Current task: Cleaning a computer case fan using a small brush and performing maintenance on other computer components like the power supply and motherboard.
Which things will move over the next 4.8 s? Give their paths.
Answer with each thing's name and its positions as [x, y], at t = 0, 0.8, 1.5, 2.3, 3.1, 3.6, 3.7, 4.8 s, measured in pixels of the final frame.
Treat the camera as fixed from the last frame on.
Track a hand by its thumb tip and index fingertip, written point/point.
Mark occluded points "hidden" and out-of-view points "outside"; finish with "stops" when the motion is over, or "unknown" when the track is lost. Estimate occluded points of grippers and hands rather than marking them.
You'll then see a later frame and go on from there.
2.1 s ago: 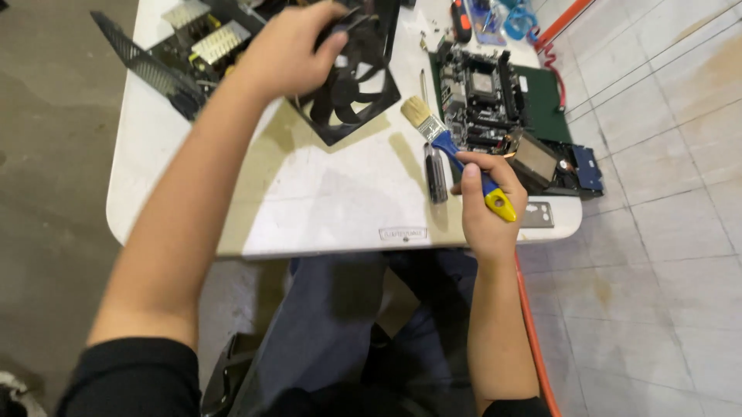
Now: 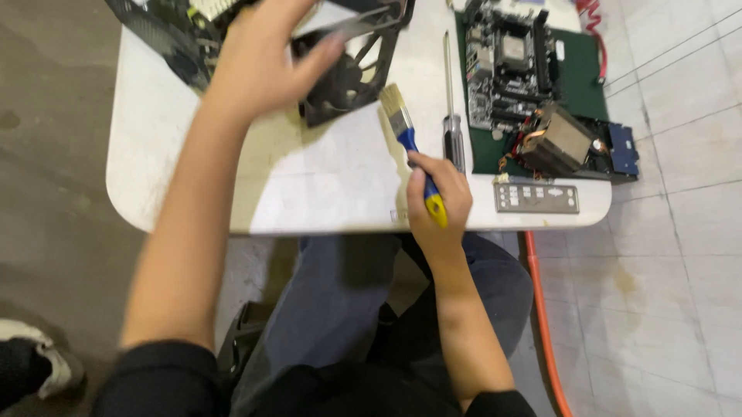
blue and yellow paintbrush: [414, 154] [396, 128] [381, 136] [403, 102] [413, 122] [401, 135] [394, 152] [406, 129]
right hand: [420, 168]/[408, 156] [401, 138]/[392, 129] [393, 138]/[382, 132] [424, 82]/[402, 94] [425, 111]/[409, 116] [416, 140]/[407, 144] [400, 147]/[388, 151] [424, 157]/[410, 139]

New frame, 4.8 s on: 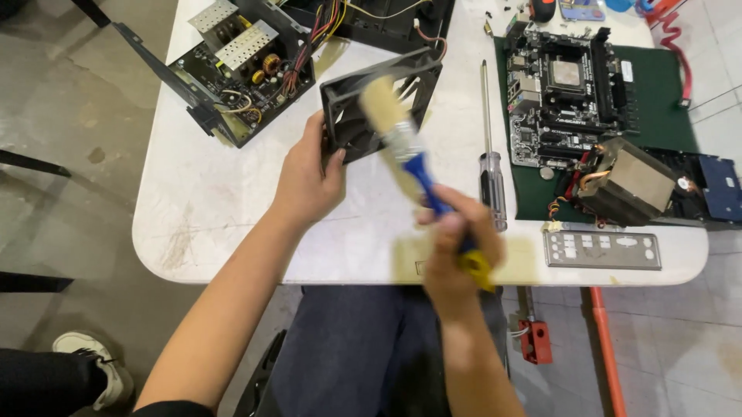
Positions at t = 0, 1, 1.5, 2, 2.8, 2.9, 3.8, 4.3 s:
black computer case fan: [378, 107] [378, 105] [54, 62] outside outside outside [26, 176] outside
blue and yellow paintbrush: [425, 183] [390, 187] [411, 157] [247, 290] [448, 167] [335, 247] [444, 99] [384, 128]
left hand: [336, 151]/[333, 113] [335, 155]/[328, 112] [92, 156]/[25, 127] outside outside outside [5, 259]/[33, 239] outside
right hand: [446, 217]/[432, 192] [398, 217]/[391, 188] [410, 163]/[410, 166] [230, 307]/[240, 296] [441, 176]/[444, 157] [330, 244]/[328, 250] [442, 106]/[437, 90] [380, 138]/[379, 119]

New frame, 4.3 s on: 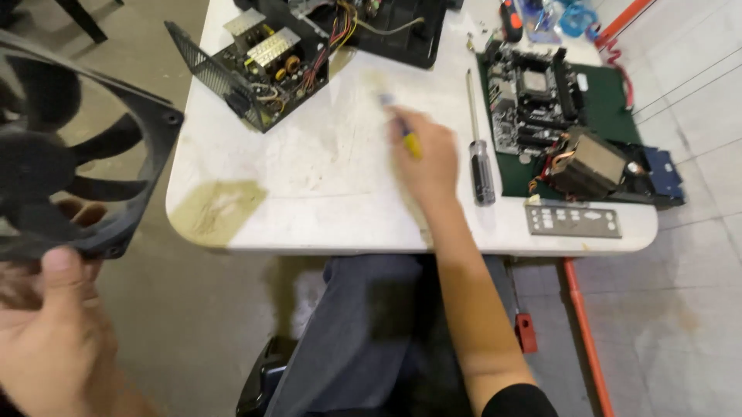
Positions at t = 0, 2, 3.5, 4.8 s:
black computer case fan: [64, 151] [107, 250] [395, 113] [253, 21]
blue and yellow paintbrush: [397, 116] [443, 219] [424, 176] [294, 272]
left hand: [58, 243]/[60, 232] [102, 319]/[70, 320] [351, 144]/[356, 121] [261, 65]/[215, 36]
right hand: [394, 122]/[391, 110] [426, 231]/[423, 239] [427, 180]/[422, 182] [315, 273]/[309, 259]

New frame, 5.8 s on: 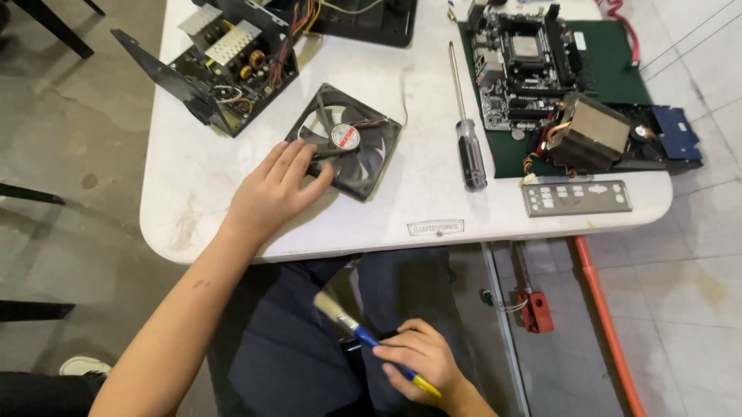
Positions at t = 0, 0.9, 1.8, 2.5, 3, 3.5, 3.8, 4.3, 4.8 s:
black computer case fan: [344, 139] [340, 140] [369, 135] [360, 131] [359, 135] [363, 140] [365, 136] stops
blue and yellow paintbrush: [374, 344] [386, 331] [438, 193] [433, 195] [424, 195] [411, 204] [383, 218] [392, 196] [410, 179]
left hand: [308, 163]/[323, 167] [311, 110]/[302, 108] [377, 103]/[383, 93] [369, 95]/[376, 86] [371, 101]/[379, 94] [373, 112]/[381, 104] [377, 111]/[386, 100] [382, 108]/[388, 100] [383, 106]/[390, 99]
right hand: [380, 363]/[373, 353] [397, 344]/[391, 333] [437, 203]/[434, 206] [433, 211]/[431, 215] [427, 210]/[424, 212] [410, 207]/[409, 211] [393, 209]/[395, 221] [391, 193]/[393, 207] [401, 189]/[404, 200]

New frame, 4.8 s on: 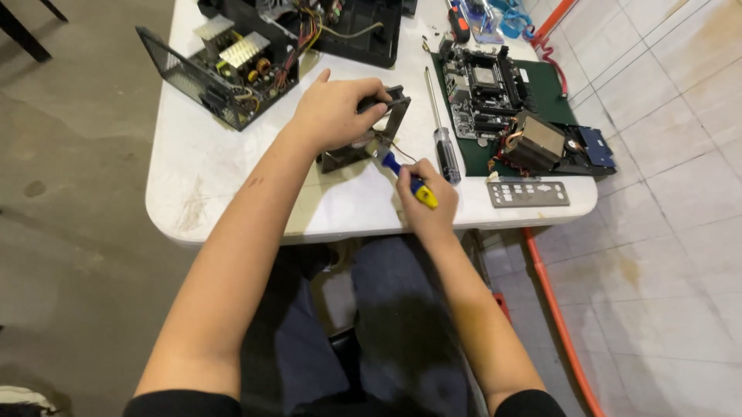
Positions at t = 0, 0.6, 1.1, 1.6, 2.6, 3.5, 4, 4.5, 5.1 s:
black computer case fan: [366, 132] [367, 131] [369, 134] [372, 138] [370, 143] [374, 137] [377, 134] [376, 134] [340, 118]
blue and yellow paintbrush: [401, 173] [405, 177] [382, 199] [419, 185] [426, 176] [370, 206] [377, 199] [393, 202] [418, 210]
left hand: [383, 109]/[387, 105] [383, 108]/[385, 105] [385, 109]/[386, 106] [386, 112]/[388, 108] [386, 113]/[388, 111] [384, 115]/[400, 106] [385, 114]/[399, 105] [387, 113]/[401, 105] [325, 122]/[322, 85]
right hand: [394, 181]/[396, 191] [394, 188]/[395, 196] [380, 200]/[384, 200] [419, 187]/[419, 190] [418, 188]/[415, 190] [368, 210]/[368, 207] [377, 205]/[376, 201] [389, 206]/[389, 205] [429, 213]/[425, 212]

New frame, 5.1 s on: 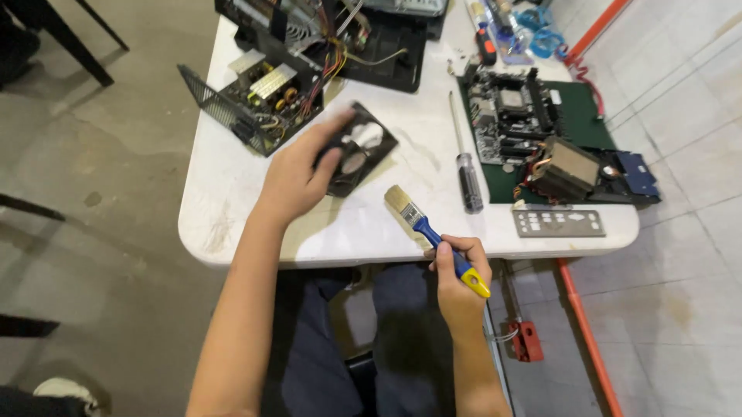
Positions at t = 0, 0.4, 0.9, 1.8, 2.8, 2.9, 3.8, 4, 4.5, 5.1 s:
black computer case fan: [357, 148] [362, 152] [362, 140] [365, 141] [364, 140] [363, 140] [361, 140] [361, 139] [369, 149] [373, 148]
blue and yellow paintbrush: [435, 239] [438, 242] [419, 186] [417, 198] [387, 219] [418, 197] [410, 192] [393, 204] [402, 202] [403, 205]
left hand: [341, 152]/[341, 116] [329, 181]/[329, 162] [335, 170]/[331, 146] [334, 177]/[325, 138] [334, 178]/[321, 140] [334, 177]/[321, 141] [341, 183]/[334, 160] [339, 185]/[328, 162] [337, 185]/[332, 166] [341, 187]/[334, 166]
right hand: [445, 243]/[442, 240] [447, 243]/[444, 241] [417, 191]/[420, 191] [416, 203]/[420, 203] [387, 220]/[390, 223] [412, 203]/[411, 209] [410, 196]/[409, 195] [398, 201]/[397, 204] [399, 195]/[406, 198] [399, 205]/[400, 207]

